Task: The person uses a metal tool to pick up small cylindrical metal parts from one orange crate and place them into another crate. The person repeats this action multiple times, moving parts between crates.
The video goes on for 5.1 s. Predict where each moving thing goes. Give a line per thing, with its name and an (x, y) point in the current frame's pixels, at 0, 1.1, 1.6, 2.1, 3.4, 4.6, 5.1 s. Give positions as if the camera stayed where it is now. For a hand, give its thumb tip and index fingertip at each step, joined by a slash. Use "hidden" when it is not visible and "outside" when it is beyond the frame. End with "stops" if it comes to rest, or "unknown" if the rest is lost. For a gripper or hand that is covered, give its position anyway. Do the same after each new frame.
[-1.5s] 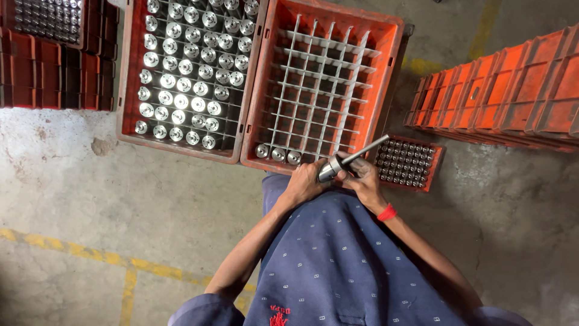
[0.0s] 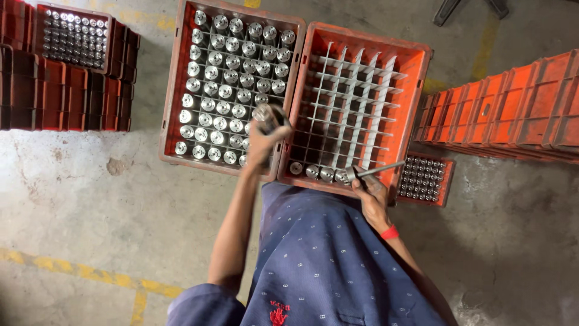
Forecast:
metal pin gauge tool with long handle: (366, 172) (415, 158) (390, 174) (375, 175) (423, 162) (368, 167) (357, 172)
shiny metal cylinder: (264, 116) (352, 180) (355, 179) (355, 179) (355, 179) hidden hidden
shiny metal cylinder: (279, 86) (279, 86) (273, 103) (262, 93) (369, 183) hidden hidden
shiny metal cylinder: (281, 70) (281, 70) (281, 70) (281, 70) (281, 70) (278, 127) (332, 188)
left hand: (288, 122)/(276, 120) (344, 194)/(359, 174) (272, 102)/(268, 83) (276, 106)/(264, 89) (360, 194)/(367, 184) (298, 130)/(297, 129) (339, 198)/(338, 181)
right hand: (352, 181)/(354, 166) (400, 167)/(396, 155) (378, 181)/(376, 171) (360, 181)/(361, 167) (407, 171)/(409, 157) (354, 179)/(355, 163) (346, 191)/(342, 167)

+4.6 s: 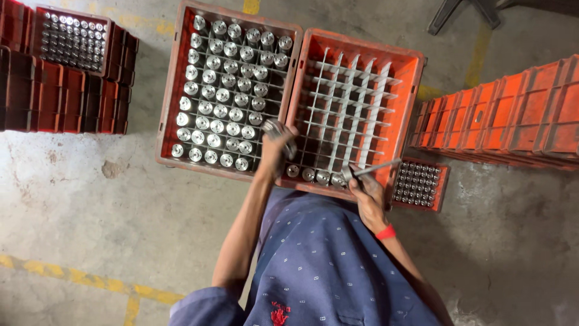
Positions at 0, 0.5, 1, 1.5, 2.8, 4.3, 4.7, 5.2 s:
metal pin gauge tool with long handle: (364, 171) (353, 176) (359, 168) (364, 166) (364, 181) (354, 165) (362, 177) (366, 169)
shiny metal cylinder: (275, 131) (328, 192) (325, 188) (295, 162) stops
shiny metal cylinder: (245, 148) (245, 148) (245, 148) (245, 148) (338, 193) (310, 160) stops
shiny metal cylinder: (242, 164) (242, 164) (242, 164) (242, 164) (242, 164) (233, 161) (230, 158) (334, 185)
left hand: (294, 134)/(294, 133) (335, 202)/(334, 185) (336, 198)/(326, 179) (284, 175)/(290, 158) (347, 202)/(343, 188) (251, 162)/(245, 157) (241, 169)/(233, 151) (337, 193)/(332, 178)
right hand: (350, 183)/(351, 167) (342, 195)/(338, 171) (350, 180)/(348, 164) (352, 176)/(352, 160) (351, 198)/(350, 173) (341, 175)/(342, 161) (350, 186)/(350, 171) (350, 184)/(351, 164)

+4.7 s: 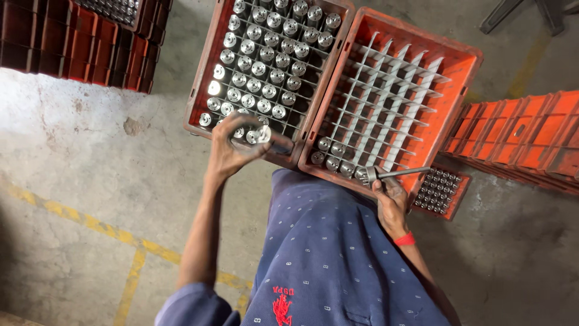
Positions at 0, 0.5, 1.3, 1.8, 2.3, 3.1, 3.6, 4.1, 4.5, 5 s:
metal pin gauge tool with long handle: (387, 175) (395, 168) (417, 169) (388, 164) (378, 159) (435, 166) (408, 175) (389, 169) (387, 159) (416, 169)
shiny metal cylinder: (261, 135) (361, 178) (351, 155) stops
shiny metal cylinder: (279, 111) (279, 111) (279, 111) (278, 113) (329, 151) (369, 162) stops
shiny metal cylinder: (288, 99) (288, 99) (288, 99) (288, 99) (288, 99) (288, 99) (288, 99) (275, 103) (343, 170) (370, 181)
left hand: (267, 147)/(261, 128) (358, 186)/(355, 171) (328, 166)/(342, 154) (285, 119)/(275, 102) (334, 156)/(328, 148) (349, 177)/(366, 156) (297, 120)/(297, 110) (288, 116)/(277, 98) (345, 178)/(344, 163) (370, 192)/(365, 170)
right hand: (372, 182)/(375, 166) (376, 180)/(379, 160) (403, 175)/(403, 163) (375, 171)/(375, 158) (364, 169)/(366, 152) (417, 172)/(418, 159) (393, 182)/(394, 170) (374, 175)/(377, 160) (369, 172)/(371, 155) (400, 177)/(401, 163)

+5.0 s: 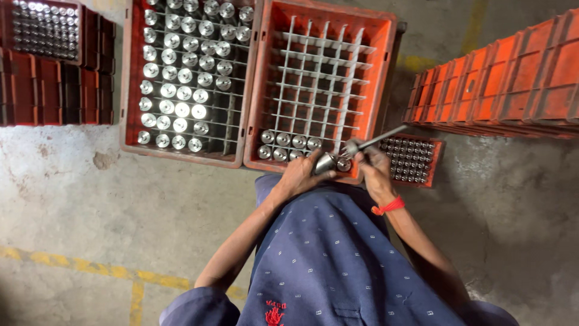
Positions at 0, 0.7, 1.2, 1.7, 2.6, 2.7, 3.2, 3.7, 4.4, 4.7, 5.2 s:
metal pin gauge tool with long handle: (368, 143) (368, 154) (349, 154) (331, 150) (388, 152) (383, 156) (359, 152) (335, 140) (340, 146) (367, 136) (354, 152)
shiny metal cylinder: (324, 164) (332, 146) stops
shiny metal cylinder: (223, 82) (223, 82) (200, 93) (304, 167) (348, 149) stops
shiny metal cylinder: (224, 67) (224, 67) (224, 67) (224, 67) (224, 67) (224, 67) (225, 67) (291, 151) (313, 166) (276, 125) (268, 121)
left hand: (331, 175)/(322, 154) (238, 98)/(228, 85) (212, 104)/(207, 84) (311, 180)/(310, 167) (309, 163)/(315, 134) (275, 130)/(276, 108) (239, 72)/(224, 56) (301, 156)/(297, 143) (322, 178)/(312, 156) (273, 143)/(273, 118) (232, 79)/(227, 59)
right hand: (354, 154)/(354, 140) (353, 162)/(354, 151) (334, 162)/(335, 147) (317, 169)/(317, 145) (372, 161)/(375, 146) (368, 163)/(371, 150) (345, 161)/(347, 146) (320, 154)/(322, 137) (331, 159)/(328, 145) (351, 145)/(351, 132) (341, 160)/(343, 146)

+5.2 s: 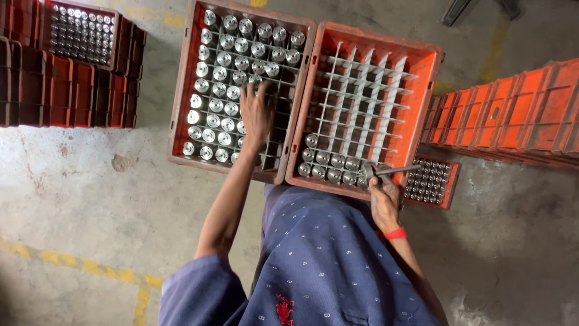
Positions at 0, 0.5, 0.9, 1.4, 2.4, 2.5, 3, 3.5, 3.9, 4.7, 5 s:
metal pin gauge tool with long handle: (384, 172) (387, 180) (376, 164) (378, 169) (393, 183) (392, 185) (372, 167) (368, 173) (412, 162) (398, 186) (387, 178)
shiny metal cylinder: (271, 69) (271, 79) (334, 175) (348, 187) (326, 143) stops
shiny metal cylinder: (278, 54) (278, 54) (278, 54) (278, 54) (279, 54) (280, 55) (315, 151) (347, 188) (337, 146) stops
shiny metal cylinder: (292, 56) (292, 56) (292, 56) (292, 56) (292, 56) (292, 56) (292, 56) (292, 56) (292, 56) (295, 56) (276, 94)
left hand: (273, 96)/(271, 77) (282, 89)/(268, 71) (339, 183)/(337, 170) (354, 201)/(349, 179) (288, 59)/(277, 41) (289, 59)/(280, 40) (326, 157)/(321, 148) (356, 198)/(349, 180) (327, 160)/(341, 142) (298, 64)/(293, 46) (297, 106)/(287, 93)
right hand: (370, 179)/(372, 165) (371, 186)/(372, 171) (362, 179)/(361, 161) (367, 185)/(365, 166) (379, 188)/(379, 175) (378, 191)/(378, 179) (358, 179)/(359, 163) (361, 190)/(357, 169) (396, 172)/(396, 159) (382, 192)/(383, 181) (371, 186)/(373, 172)

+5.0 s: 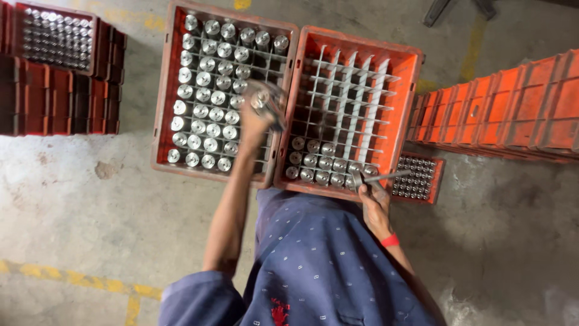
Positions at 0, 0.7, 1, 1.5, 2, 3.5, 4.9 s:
metal pin gauge tool with long handle: (374, 178) (358, 172) (406, 160) (395, 184) (386, 199) (402, 159) (386, 186)
shiny metal cylinder: (261, 100) (339, 188) (339, 157) (342, 151) stops
shiny metal cylinder: (262, 38) (262, 38) (262, 38) (262, 38) (265, 39) (346, 169) (354, 152)
shiny metal cylinder: (280, 43) (280, 43) (280, 43) (280, 43) (280, 43) (280, 43) (275, 74)
left hand: (282, 110)/(272, 97) (345, 198)/(337, 180) (333, 174)/(333, 150) (285, 103)/(284, 94) (267, 41)/(259, 25) (345, 181)/(337, 163) (296, 86)/(282, 77)
right hand: (359, 187)/(360, 172) (349, 189)/(346, 170) (390, 168)/(389, 155) (381, 190)/(380, 179) (372, 204)/(370, 192) (384, 169)/(385, 155) (373, 192)/(371, 183)

